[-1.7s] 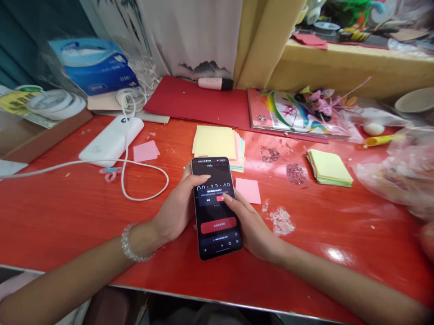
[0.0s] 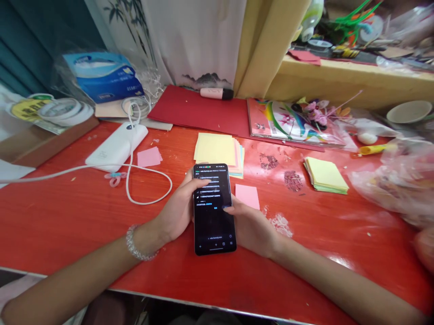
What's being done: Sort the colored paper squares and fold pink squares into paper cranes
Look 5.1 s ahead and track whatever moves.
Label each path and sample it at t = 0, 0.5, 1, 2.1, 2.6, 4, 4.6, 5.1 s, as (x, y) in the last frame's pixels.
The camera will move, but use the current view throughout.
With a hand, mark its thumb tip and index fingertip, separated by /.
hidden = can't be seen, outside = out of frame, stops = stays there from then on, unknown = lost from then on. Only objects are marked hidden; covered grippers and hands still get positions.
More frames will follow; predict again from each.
left hand: (211, 179)/(212, 172) (213, 182)/(213, 172) (218, 184)/(214, 167) (205, 172)/(213, 168) (204, 173)/(212, 170) (204, 175)/(208, 168) (207, 177)/(209, 167) (211, 180)/(209, 164)
right hand: (223, 209)/(212, 192) (224, 193)/(206, 196) (223, 192)/(207, 198) (217, 211)/(207, 193) (219, 211)/(208, 192) (219, 222)/(208, 196) (215, 219)/(209, 197) (221, 208)/(213, 197)

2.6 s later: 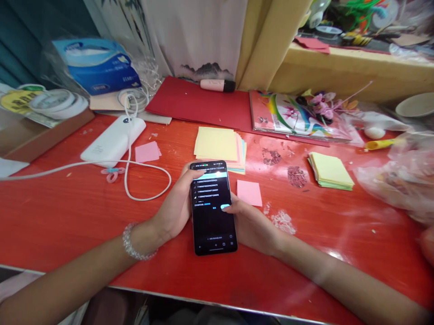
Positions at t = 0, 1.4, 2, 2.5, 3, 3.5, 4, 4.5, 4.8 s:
left hand: (205, 168)/(213, 165) (205, 170)/(209, 163) (208, 172)/(210, 162) (212, 176)/(209, 158) (211, 174)/(210, 156) (210, 173)/(211, 157) (208, 172)/(210, 159) (216, 180)/(213, 157) (217, 181)/(214, 157)
right hand: (221, 208)/(209, 188) (221, 219)/(209, 192) (216, 216)/(210, 193) (223, 204)/(214, 193) (222, 196)/(211, 186) (222, 212)/(211, 194) (224, 219)/(210, 191) (226, 194)/(210, 185) (226, 193)/(209, 186)

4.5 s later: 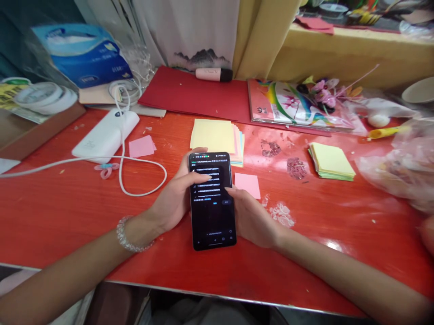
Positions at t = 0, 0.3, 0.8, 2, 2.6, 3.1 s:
left hand: (211, 173)/(208, 149) (212, 174)/(209, 149) (216, 182)/(209, 149) (204, 161)/(207, 153) (204, 161)/(207, 154) (204, 156)/(221, 166)
right hand: (222, 187)/(206, 179) (222, 186)/(205, 179) (221, 184)/(204, 182) (217, 194)/(206, 179) (221, 200)/(208, 180) (235, 175)/(212, 181)

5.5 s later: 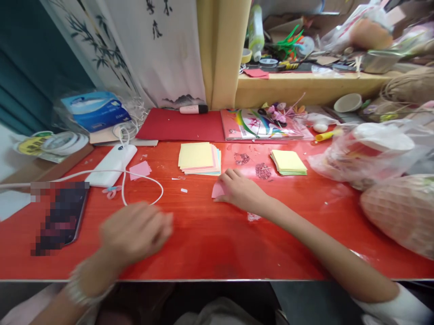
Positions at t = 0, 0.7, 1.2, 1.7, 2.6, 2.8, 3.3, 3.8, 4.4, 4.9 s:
pink paper piece: (218, 190) (214, 194) (215, 191) (217, 184) (217, 210) (219, 209) (230, 196) (217, 214) (218, 210) (226, 191)
right hand: (217, 198)/(220, 183) (219, 186)/(220, 185) (221, 186)/(221, 171) (222, 182)/(221, 182) (216, 196)/(224, 204) (218, 192)/(226, 200) (229, 177)/(237, 187) (215, 194)/(224, 204) (217, 192)/(227, 202) (226, 174)/(234, 187)

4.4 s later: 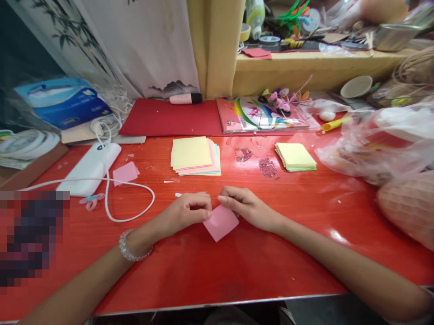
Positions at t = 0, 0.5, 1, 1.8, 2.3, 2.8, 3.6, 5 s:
pink paper piece: (220, 223) (228, 197) (216, 193) (215, 199) (215, 224) (215, 227) (213, 197) (215, 206)
left hand: (213, 213)/(201, 220) (213, 207)/(212, 199) (206, 187)/(206, 186) (210, 194)/(205, 186) (216, 207)/(212, 211) (215, 210)/(212, 215) (207, 208)/(206, 213) (208, 196)/(207, 193)
right hand: (218, 200)/(230, 210) (228, 177)/(237, 191) (219, 193)/(215, 196) (220, 192)/(219, 198) (217, 206)/(217, 213) (216, 208)/(218, 216) (225, 181)/(212, 180) (222, 196)/(215, 183)

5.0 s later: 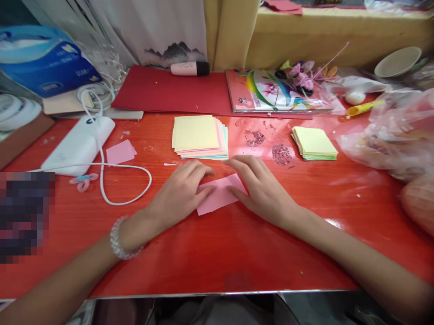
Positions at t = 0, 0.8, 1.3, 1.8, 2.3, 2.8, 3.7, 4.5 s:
pink paper piece: (221, 193) (215, 189) (215, 189) (218, 187) (217, 182) stops
left hand: (214, 183)/(213, 179) (198, 201)/(214, 189) (202, 205)/(213, 189) (203, 202)/(214, 187) (206, 208)/(215, 190) (209, 214)/(219, 190) (210, 211)/(216, 192) (212, 209)/(217, 194)
right hand: (230, 183)/(223, 168) (230, 196)/(219, 181) (230, 197)/(217, 182) (234, 194)/(220, 175) (232, 196)/(219, 177) (233, 194)/(218, 177) (237, 192)/(220, 187) (238, 193)/(222, 187)

